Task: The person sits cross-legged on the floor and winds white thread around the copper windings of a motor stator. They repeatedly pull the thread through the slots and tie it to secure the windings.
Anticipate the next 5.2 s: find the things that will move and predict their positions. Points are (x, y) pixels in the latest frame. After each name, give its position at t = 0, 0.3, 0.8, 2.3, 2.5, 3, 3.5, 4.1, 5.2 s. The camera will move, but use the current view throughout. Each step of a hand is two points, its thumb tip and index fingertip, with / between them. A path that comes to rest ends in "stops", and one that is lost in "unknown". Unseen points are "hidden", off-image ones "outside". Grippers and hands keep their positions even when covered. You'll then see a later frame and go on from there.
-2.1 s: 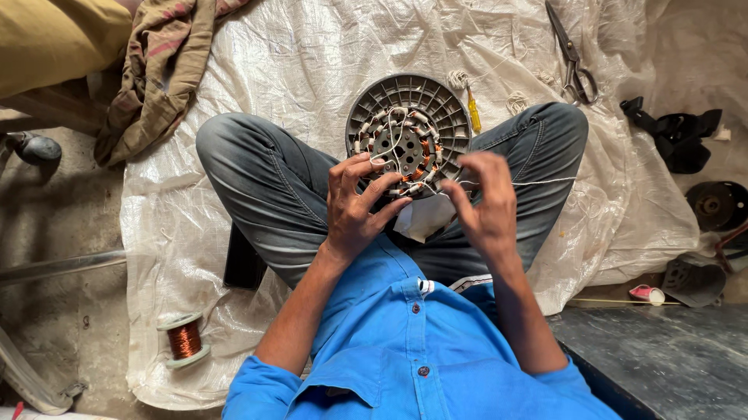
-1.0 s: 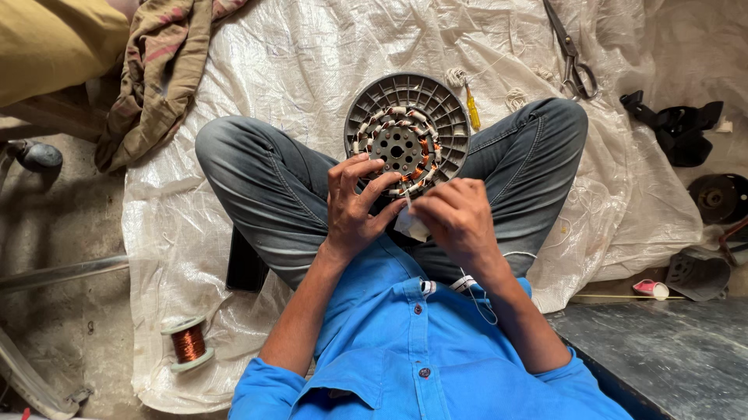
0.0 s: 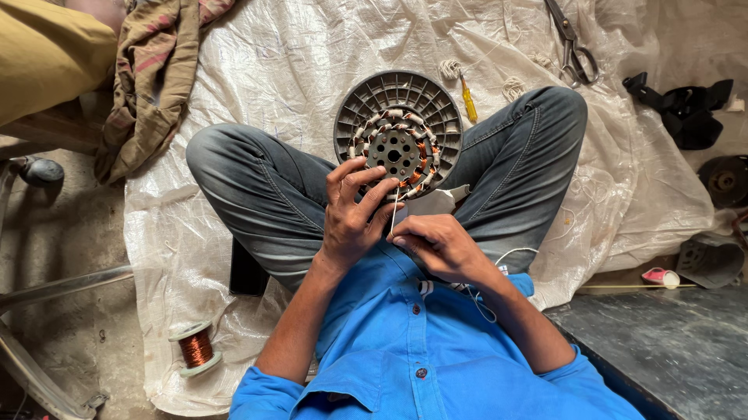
white binding thread: (394, 218) (387, 216) (389, 217) (421, 217) (403, 242) (334, 175) (309, 169) (325, 176) (307, 223)
left hand: (400, 205)/(395, 182) (388, 203)/(387, 175) (391, 204)/(392, 186) (405, 263)/(395, 212) (380, 254)/(388, 242) (374, 245)/(350, 200) (82, 216)/(93, 202) (177, 225)/(229, 189) (418, 331)/(409, 312)
right hand: (396, 245)/(393, 240) (387, 242)/(382, 234) (389, 245)/(384, 238) (426, 239)/(426, 232) (424, 250)/(422, 240) (424, 213)/(425, 204) (506, 127)/(511, 126) (474, 181)/(479, 172) (435, 190)/(432, 180)

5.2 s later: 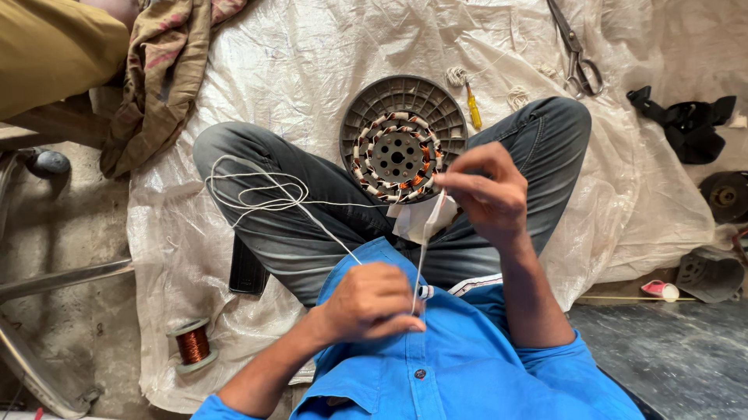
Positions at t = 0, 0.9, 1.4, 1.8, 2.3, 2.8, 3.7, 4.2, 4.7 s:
white binding thread: (313, 218) (323, 185) (330, 218) (330, 197) (319, 197) (310, 189) (281, 190) stops
thin copper wire needle: hidden hidden hidden (473, 161) (430, 243) (443, 197) (416, 181) (413, 168) (399, 165)
left hand: (421, 329)/(412, 310) (414, 239)/(414, 216) (360, 290)/(381, 290) (343, 402)/(350, 372) (414, 244)/(418, 241) (420, 246)/(415, 236) (400, 204)/(390, 199) (387, 204)/(381, 195) (383, 200)/(375, 198)
right hand: (442, 191)/(439, 180) (452, 222)/(452, 211) (483, 183)/(488, 174) (486, 195)/(491, 184) (455, 254)/(439, 243) (465, 257)/(467, 202) (426, 179)/(436, 177) (419, 157)/(426, 156) (408, 147)/(414, 142)

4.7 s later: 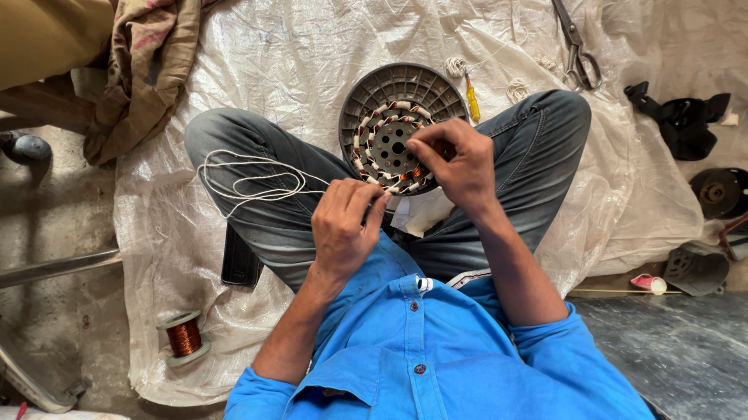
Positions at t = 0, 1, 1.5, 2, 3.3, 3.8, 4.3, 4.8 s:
white binding thread: (280, 182) (281, 181) (312, 213) (395, 184) (394, 192) (424, 180) (462, 180) (466, 176)
thin copper wire needle: (403, 159) (410, 196) (414, 218) hidden hidden hidden hidden hidden
left hand: (387, 194)/(379, 192) (405, 209)/(402, 193) (414, 278)/(414, 272) (366, 210)/(385, 212) (385, 213)/(393, 213) (388, 218)/(396, 219) (392, 236)/(397, 235) (381, 219)/(392, 220)
right hand: (412, 141)/(419, 136) (400, 209)/(400, 183) (431, 216)/(435, 201) (675, 218)/(634, 165) (460, 209)/(461, 204) (456, 203)/(466, 181) (648, 157)/(675, 144) (611, 161)/(605, 161)

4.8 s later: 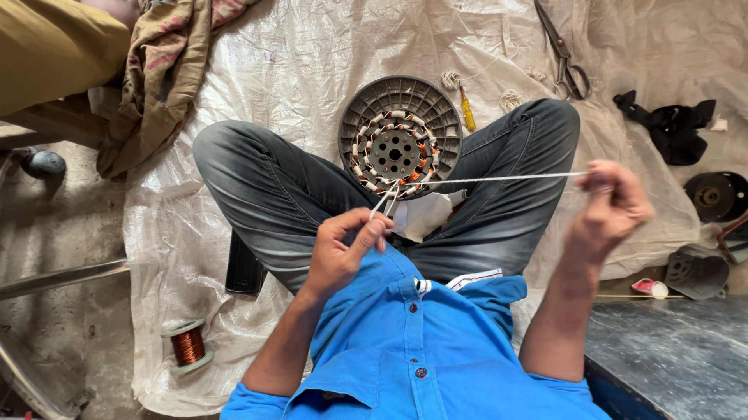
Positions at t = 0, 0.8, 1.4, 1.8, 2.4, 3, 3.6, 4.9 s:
white binding thread: (462, 181) (424, 188) (419, 174) (405, 160) (427, 178) (422, 263) (425, 225) (402, 215)
left hand: (379, 223)/(391, 225) (365, 146)/(362, 131) (401, 203)/(398, 182) (401, 202)/(390, 181) (407, 204)/(396, 176) (407, 203)/(398, 176) (403, 204)/(398, 176) (399, 205)/(398, 181)
right hand: (603, 165)/(596, 165) (408, 203)/(413, 198) (406, 199)/(408, 191) (399, 167)/(403, 161) (435, 172)/(457, 142) (435, 280)/(442, 258) (416, 241)/(413, 235) (397, 261)/(405, 263)

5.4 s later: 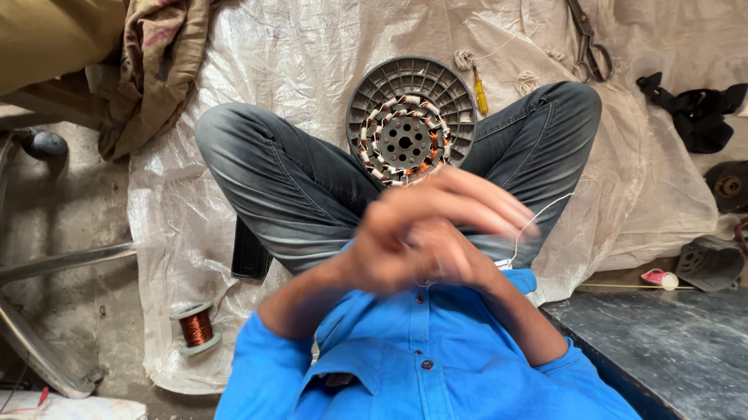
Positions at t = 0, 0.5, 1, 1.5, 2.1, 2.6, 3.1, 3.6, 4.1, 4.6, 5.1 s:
white binding thread: (526, 226) (526, 224) (538, 234) (520, 237) (526, 234) (490, 208) (423, 239) (391, 186) (342, 184) (347, 183) (352, 198)
left hand: (461, 225)/(473, 201) (733, 389)/outside (704, 390)/outside outside (429, 224)/(432, 212) (415, 242)/(409, 227) (415, 256)/(419, 230) (310, 220)/(290, 200) (158, 245)/(203, 195) (408, 234)/(409, 219) (370, 222)/(346, 188)
right hand: (390, 252)/(405, 246) (387, 249)/(401, 249) (392, 244)/(405, 243) (377, 255)/(390, 252) (436, 255)/(431, 243) (632, 195)/(598, 203) (439, 246)/(443, 238) (511, 176)/(513, 176) (526, 170)/(529, 164) (423, 229)/(428, 218) (444, 207)/(445, 193)

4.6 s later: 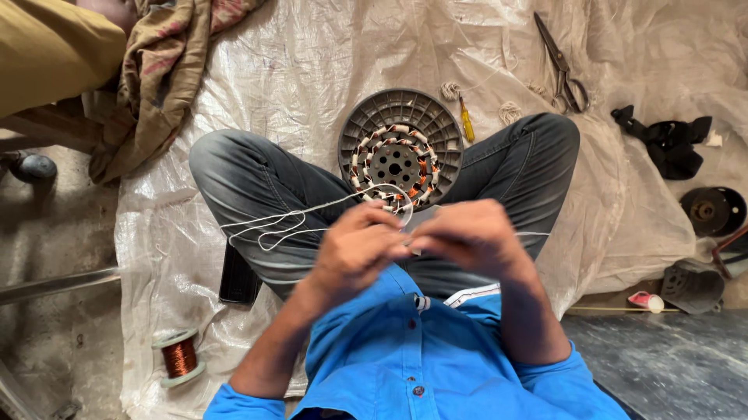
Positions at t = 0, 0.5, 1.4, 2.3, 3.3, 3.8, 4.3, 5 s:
white binding thread: (345, 201) (349, 216) (321, 215) (300, 218) (286, 219) (284, 220) (283, 218) (271, 225)
thin copper wire needle: hidden hidden (446, 176) (416, 214) (428, 185) (418, 180) (404, 173) (400, 179)
left hand: (402, 253)/(404, 237) (366, 239)/(345, 206) (429, 268)/(418, 265) (402, 230)/(402, 218) (394, 209)/(386, 201) (399, 216)/(394, 201) (389, 209)/(385, 200) (410, 186)/(414, 169)
right hand: (417, 248)/(422, 237) (437, 227)/(438, 213) (483, 175)/(472, 160) (423, 219)/(425, 205) (444, 177)/(447, 173) (426, 169)/(429, 163) (410, 161)/(414, 152) (409, 173)/(409, 158)

